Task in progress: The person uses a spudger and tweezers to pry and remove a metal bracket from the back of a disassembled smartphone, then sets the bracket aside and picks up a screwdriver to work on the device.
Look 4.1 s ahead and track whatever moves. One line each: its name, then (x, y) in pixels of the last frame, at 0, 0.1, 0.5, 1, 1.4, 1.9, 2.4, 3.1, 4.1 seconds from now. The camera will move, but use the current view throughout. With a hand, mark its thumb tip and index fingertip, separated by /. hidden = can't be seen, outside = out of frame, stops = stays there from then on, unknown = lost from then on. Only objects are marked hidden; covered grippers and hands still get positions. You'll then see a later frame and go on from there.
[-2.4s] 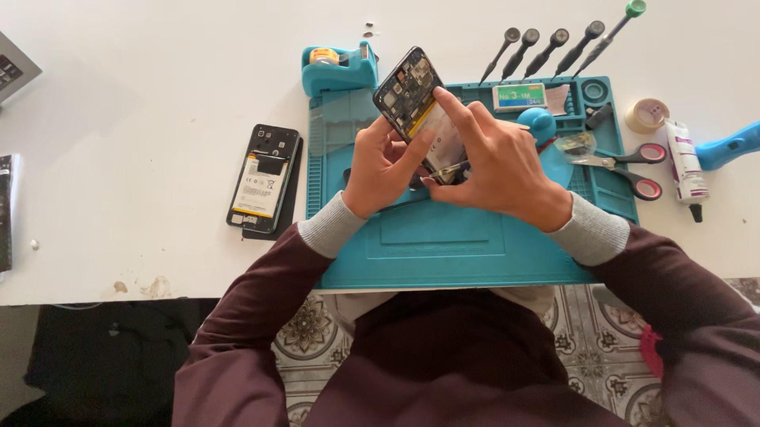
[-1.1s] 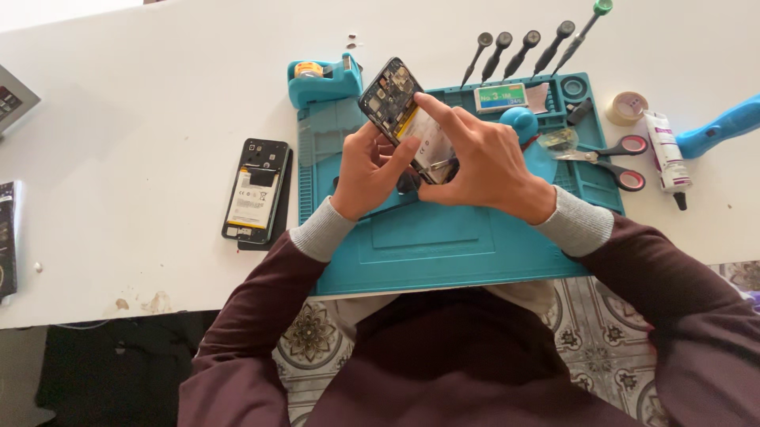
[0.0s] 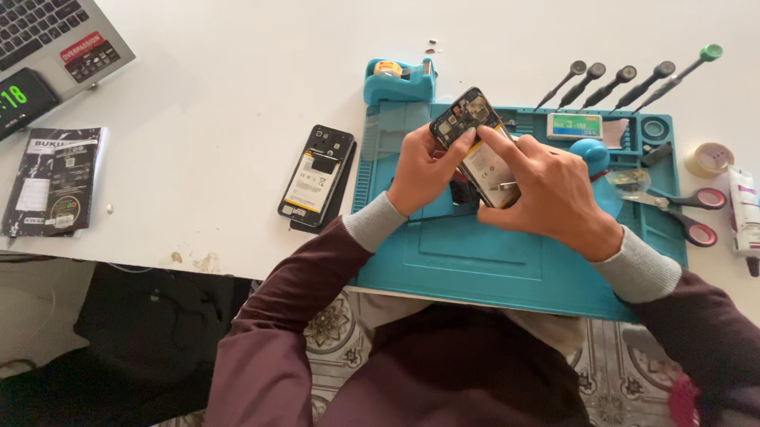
opened smartphone with exposed battery and circuit board: (481, 149) (476, 153) (477, 158) (473, 155) (471, 153) (478, 150) (474, 144) (447, 114) (447, 103)
blue-handled metal spudger: (514, 185) (513, 187) (512, 191) (505, 190) (505, 189) (519, 188) (513, 184) (524, 152) (532, 183)
left hand: (469, 136)/(476, 135) (467, 135)/(471, 139) (466, 137)/(470, 144) (467, 134)/(469, 139) (467, 134)/(473, 138) (465, 139)/(471, 135) (470, 138)/(472, 132) (432, 110)/(453, 82) (426, 97)/(455, 89)
right hand: (485, 205)/(482, 127) (483, 205)/(478, 130) (485, 211)/(476, 134) (479, 209)/(490, 129) (479, 205)/(485, 129) (485, 205)/(491, 123) (483, 199)/(485, 128) (494, 154)/(511, 127) (532, 194)/(531, 185)

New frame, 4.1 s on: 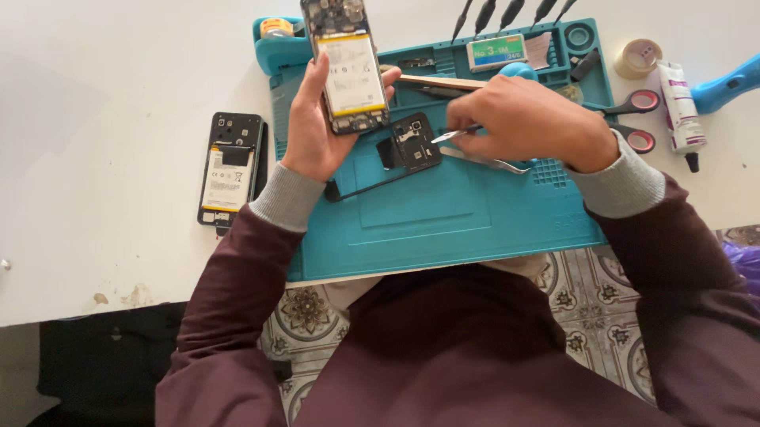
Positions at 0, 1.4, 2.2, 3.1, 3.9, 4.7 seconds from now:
opened smartphone with exposed battery and circuit board: (347, 57) (391, 61) (374, 52) (379, 58) (276, 26) (283, 32)
blue-handled metal spudger: (463, 130) hidden (458, 98) (440, 112) hidden (381, 124)
flat silver metal bracket: hidden hidden (381, 121) (393, 106) (414, 115) hidden
left hand: (317, 55)/(354, 38) (369, 98)/(372, 50) (364, 98)/(371, 40) (364, 87)/(375, 39) (233, 49)/(286, 7) (255, 55)/(295, 17)
right hand: (465, 143)/(463, 133) (408, 143)/(380, 127) (408, 114)/(421, 79) (413, 113)/(408, 97) (417, 136)/(418, 105) (408, 134)/(378, 107)

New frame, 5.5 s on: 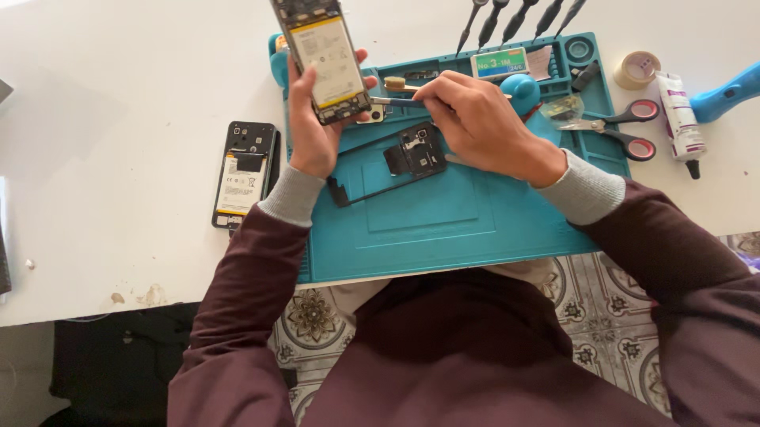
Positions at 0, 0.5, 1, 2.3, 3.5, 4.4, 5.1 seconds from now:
opened smartphone with exposed battery and circuit board: (321, 50) (358, 58) (321, 49) (324, 56) (363, 54) (367, 53) (376, 60)
blue-handled metal spudger: (406, 103) (419, 106) (412, 101) (429, 86) (430, 111) (433, 132) (444, 115)
small square speaker module: (359, 118) (366, 106) (369, 85) hidden hidden hidden hidden
left hand: (306, 68)/(317, 32) (330, 71)/(355, 41) (334, 76)/(319, 27) (368, 91)/(322, 43) (379, 103)/(351, 48) (375, 103)/(349, 44) (371, 96)/(361, 48)
right hand: (428, 102)/(419, 97) (418, 115)/(418, 102) (417, 113)/(423, 101) (417, 121)/(424, 95) (408, 128)/(410, 102) (425, 136)/(408, 108) (417, 123)/(412, 110)

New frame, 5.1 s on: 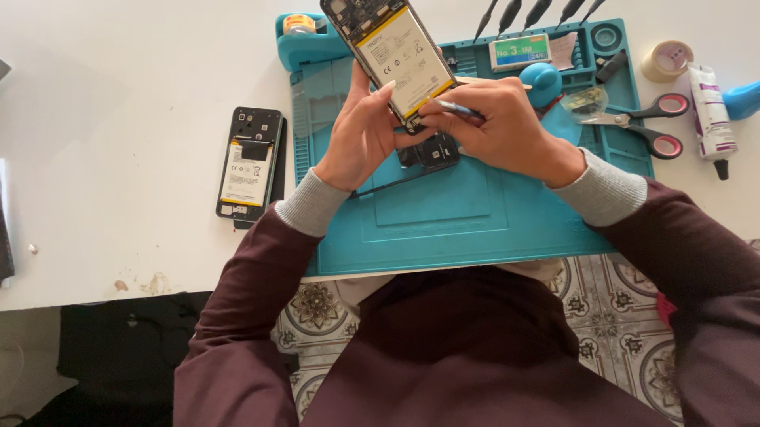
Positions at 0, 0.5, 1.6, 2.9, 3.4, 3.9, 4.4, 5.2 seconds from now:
opened smartphone with exposed battery and circuit board: (389, 50) (391, 52) (365, 38) (375, 46) (368, 37) (370, 35) (369, 36) (387, 47)
blue-handled metal spudger: (461, 111) (454, 116) (459, 119) (467, 88) (450, 135) (435, 146) (434, 141) (448, 113)
left hand: (384, 90)/(374, 37) (383, 87)/(379, 38) (395, 98)/(366, 37) (395, 93)/(376, 45) (379, 81)/(370, 42) (387, 85)/(358, 33) (390, 81)/(367, 41) (404, 96)/(378, 53)
right hand: (432, 119)/(426, 105) (429, 123)/(421, 106) (439, 118)/(433, 64) (442, 100)/(439, 63) (427, 136)/(413, 107) (430, 135)/(407, 106) (426, 128)/(412, 101) (422, 119)/(428, 101)

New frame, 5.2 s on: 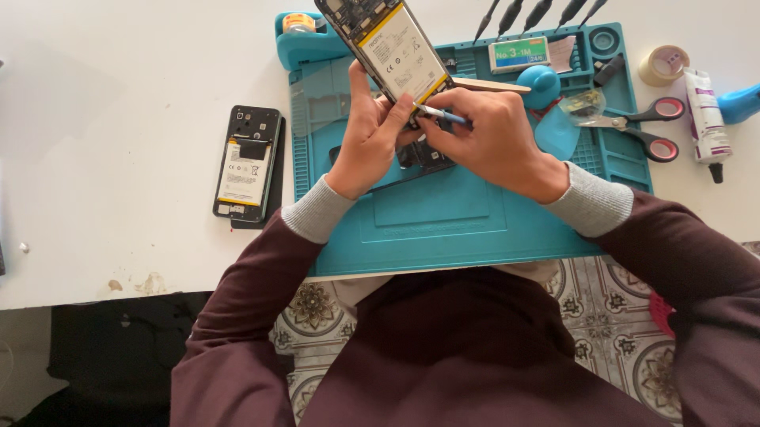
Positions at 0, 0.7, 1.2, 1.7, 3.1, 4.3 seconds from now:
blue-handled metal spudger: (450, 116) (443, 132) (436, 139) (433, 155) (421, 174) (438, 162)
left hand: (407, 98)/(381, 55) (403, 98)/(375, 59) (405, 97)/(378, 57) (397, 89)/(384, 43) stops
right hand: (424, 122)/(431, 104) (427, 137)/(430, 109) (425, 137)/(429, 112) (438, 136)/(418, 109) (442, 126)/(425, 109) (438, 135)/(417, 111)

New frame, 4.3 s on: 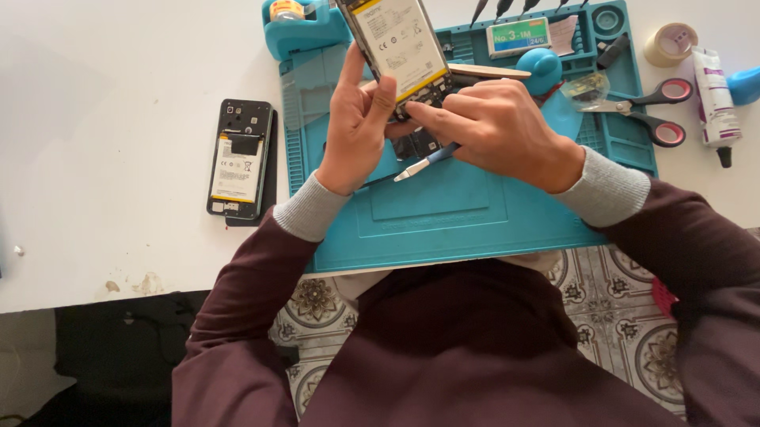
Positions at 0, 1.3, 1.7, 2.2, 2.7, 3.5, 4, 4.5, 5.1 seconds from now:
opened smartphone with exposed battery and circuit board: (392, 33) (393, 35) (397, 36) (400, 39) (401, 37) (395, 35) (393, 35) (401, 40) (409, 47)
blue-handled metal spudger: (433, 158) (467, 87) (476, 76) (481, 76) (478, 79) (467, 86) (467, 88) (468, 89) (448, 100)
left hand: (388, 81)/(371, 28) (392, 89)/(364, 24) (400, 95)/(367, 26) (404, 102)/(365, 25) (407, 109)/(367, 24) (408, 107)/(363, 23) (408, 106)/(363, 25) (382, 97)/(368, 30) (390, 94)/(394, 40)
right hand: (432, 129)/(409, 105) (424, 112)/(445, 38) (425, 110)/(448, 44) (431, 109)/(448, 45) (430, 106)/(447, 47) (429, 111)/(446, 45) (424, 112)/(443, 44) (428, 113)/(447, 41) (416, 113)/(444, 54)

